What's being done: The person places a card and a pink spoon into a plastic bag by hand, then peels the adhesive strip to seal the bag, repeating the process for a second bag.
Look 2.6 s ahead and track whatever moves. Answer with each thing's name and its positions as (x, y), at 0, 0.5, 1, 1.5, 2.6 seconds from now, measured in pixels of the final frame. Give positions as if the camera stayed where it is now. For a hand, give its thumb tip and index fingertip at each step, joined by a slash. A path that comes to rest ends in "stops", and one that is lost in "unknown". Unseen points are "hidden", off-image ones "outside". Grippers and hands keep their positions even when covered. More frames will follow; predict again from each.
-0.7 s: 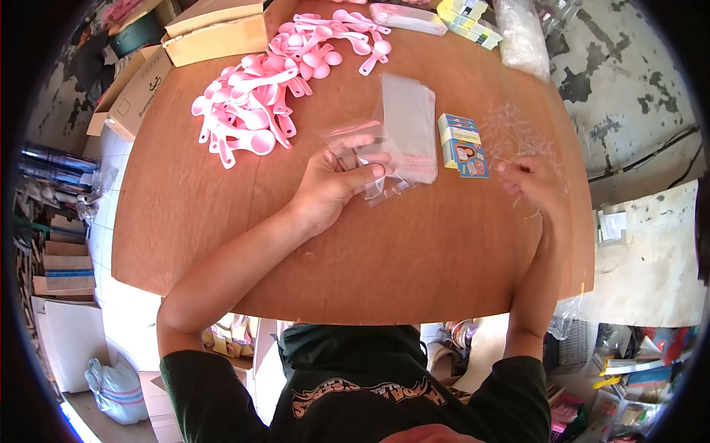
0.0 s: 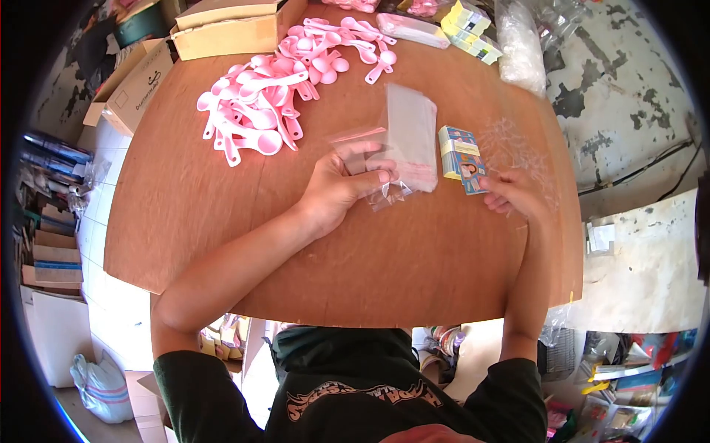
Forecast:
blue illustrated card: (474, 177) (475, 182) (438, 177) (400, 197) (395, 201)
left hand: (385, 176)/(382, 148) (386, 175)/(382, 146) (379, 166)/(373, 138) (375, 161)/(366, 136) (379, 168)/(370, 147)
right hand: (482, 178)/(488, 190) (488, 183)/(489, 181) (458, 184)/(454, 185) (421, 203)/(417, 204) (414, 207)/(409, 205)

